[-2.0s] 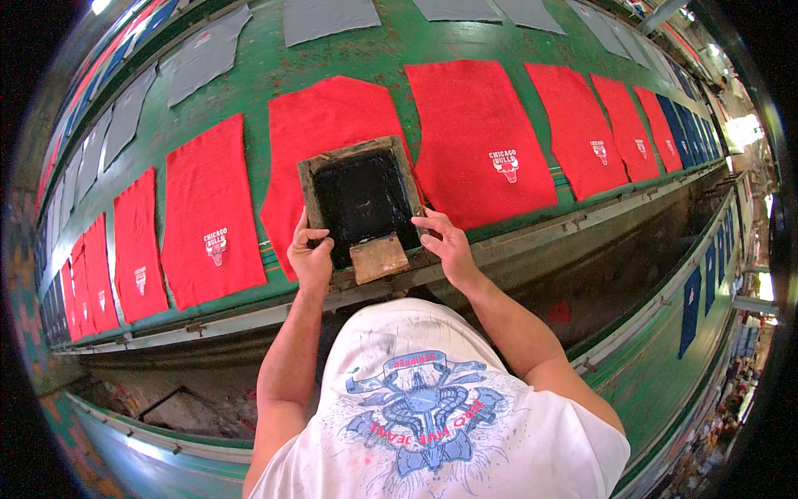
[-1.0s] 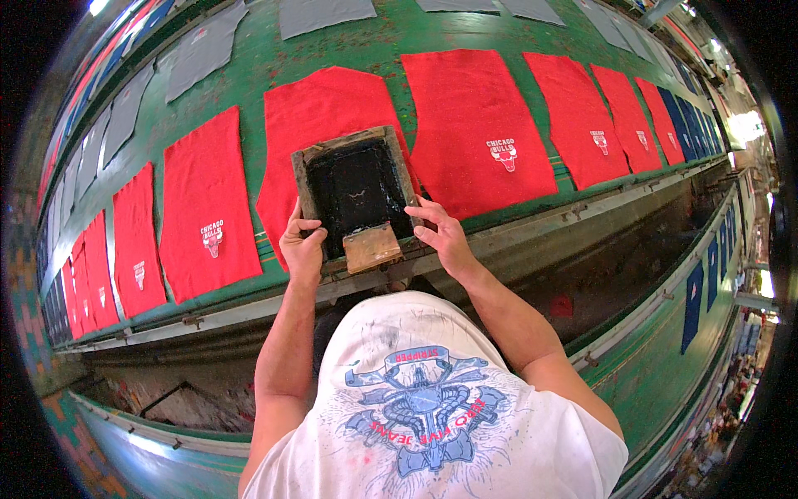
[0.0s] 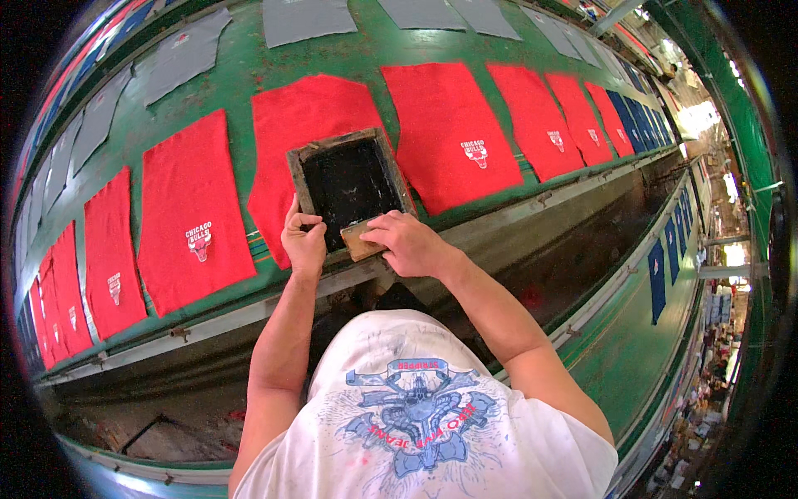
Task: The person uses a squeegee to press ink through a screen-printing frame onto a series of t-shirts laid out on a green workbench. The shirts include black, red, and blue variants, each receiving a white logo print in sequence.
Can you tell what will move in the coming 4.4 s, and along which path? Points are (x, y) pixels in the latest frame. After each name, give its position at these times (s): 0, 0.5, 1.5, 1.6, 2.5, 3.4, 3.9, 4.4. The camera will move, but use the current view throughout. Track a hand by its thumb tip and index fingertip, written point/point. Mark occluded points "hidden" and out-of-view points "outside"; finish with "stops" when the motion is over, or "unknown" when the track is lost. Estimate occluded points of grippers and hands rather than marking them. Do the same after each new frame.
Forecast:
wooden screen-printing frame: (352, 192) (345, 195) (348, 204) (349, 204) (373, 170) (476, 162) (474, 163) (468, 164)
small wooden squeegee: (367, 238) (365, 221) (362, 240) (362, 242) (395, 226) (497, 202) stops
left hand: (320, 225)/(319, 222) (307, 218)/(297, 206) (305, 223)/(295, 207) (305, 223)/(295, 206) (334, 210)/(331, 183) (452, 193)/(454, 178) (448, 193)/(449, 180) (446, 193)/(447, 181)
right hand: (387, 249)/(368, 237) (381, 217)/(362, 218) (377, 249)/(361, 239) (378, 253)/(362, 242) (431, 214)/(427, 193) (516, 197)/(513, 180) (517, 197)/(512, 179) (514, 207)/(513, 185)

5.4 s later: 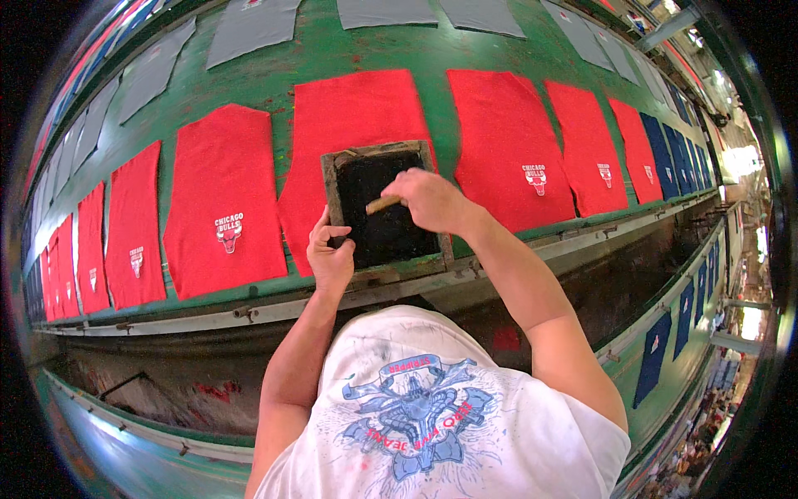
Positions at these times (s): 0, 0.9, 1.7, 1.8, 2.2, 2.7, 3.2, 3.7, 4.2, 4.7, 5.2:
wooden screen-printing frame: (385, 211) (383, 206) (288, 245) (275, 262) (264, 276) (295, 271) (458, 199) (534, 185) stops
small wooden squeegee: (388, 201) (393, 262) (318, 320) (308, 332) (298, 342) (324, 341) (476, 269) (546, 237) stops
left hand: (347, 242)/(348, 231) (343, 242)/(345, 232) (247, 305)/(242, 293) (232, 320)/(231, 309) (224, 327)/(233, 325) (257, 316)/(254, 313) (402, 253)/(406, 233) (503, 219)/(511, 205) (507, 220)/(516, 209) (508, 217)/(515, 210) (503, 216)/(507, 211)
right hand: (406, 202)/(388, 195) (405, 276)/(393, 255) (372, 303)/(354, 263) (357, 313)/(335, 274) (343, 326)/(314, 289) (375, 329)/(352, 291) (521, 257)/(516, 218) (573, 226)/(567, 201) stops

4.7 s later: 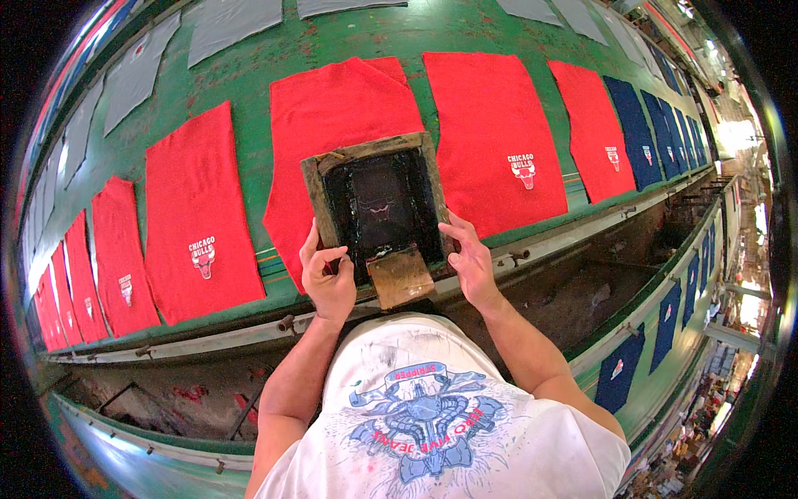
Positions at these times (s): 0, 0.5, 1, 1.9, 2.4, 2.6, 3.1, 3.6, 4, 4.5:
wooden screen-printing frame: (378, 212) (377, 211) (378, 210) (375, 207) (376, 211) (376, 210) (377, 205) (379, 209) (394, 189) (514, 170)
small wooden squeegee: (400, 277) (398, 275) (397, 272) (393, 270) (381, 214) (371, 175) (387, 245) (396, 267) (408, 260) (526, 231)
left hand: (343, 256)/(344, 249) (342, 253)/(340, 249) (341, 250)/(340, 245) (337, 250)/(336, 246) (339, 247)/(337, 246) (340, 247)/(340, 246) (348, 243)/(345, 240) (342, 241)/(340, 222) (346, 236)/(349, 226) (478, 208)/(486, 201)
right hand: (449, 258)/(440, 225) (446, 254)/(438, 221) (447, 244)/(442, 214) (409, 288)/(394, 274) (402, 212)/(384, 208) (393, 178)/(372, 168) (403, 252)/(382, 242) (428, 245)/(437, 215) (455, 249)/(460, 217) (558, 224)/(556, 203)

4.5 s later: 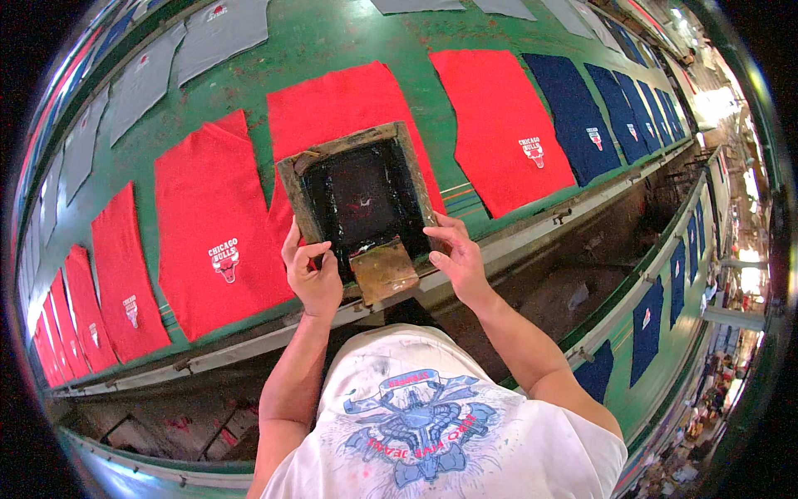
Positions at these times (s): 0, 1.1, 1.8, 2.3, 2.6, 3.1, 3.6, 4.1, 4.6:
wooden screen-printing frame: (359, 203) (373, 204) stops
small wooden squeegee: (383, 271) (400, 268) (397, 266) (398, 266) (396, 265) (391, 256) (383, 211) (368, 195) (397, 262)
left hand: (325, 252)/(325, 245) (341, 251)/(341, 251) (341, 251)/(340, 248) (341, 252)/(341, 250) (340, 252)/(341, 251) (342, 250)/(340, 242) (338, 243)/(329, 217) (320, 255)/(323, 220) (325, 238)/(318, 217)
right hand: (428, 257)/(424, 231) (443, 256)/(439, 228) (442, 250)/(438, 223) (441, 252)/(441, 227) (421, 291)/(412, 275) (412, 268)/(394, 257) (403, 209)/(385, 202) (390, 200)/(367, 194) (414, 278)/(394, 264)

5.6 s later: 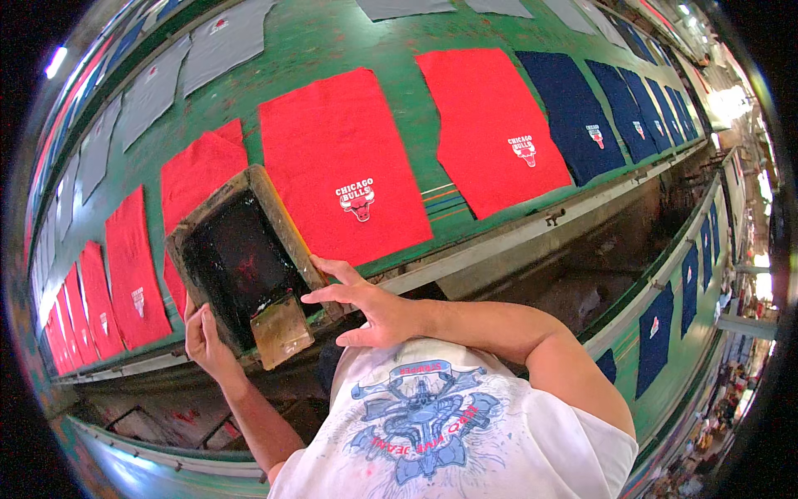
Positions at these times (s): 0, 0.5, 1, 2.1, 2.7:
wooden screen-printing frame: (246, 264) (257, 277) (396, 180) (519, 161) (520, 159)
small wooden squeegee: (282, 331) (294, 340) (413, 245) (538, 208) (536, 204)
left hand: (207, 312)/(210, 309) (227, 327)/(221, 322) (341, 236)/(342, 213) (495, 197)/(497, 185) (494, 191)/(496, 182)
right hand: (341, 345)/(304, 298) (354, 347)/(315, 307) (479, 237)/(467, 195) (574, 197)/(562, 180) (574, 194)/(562, 175)

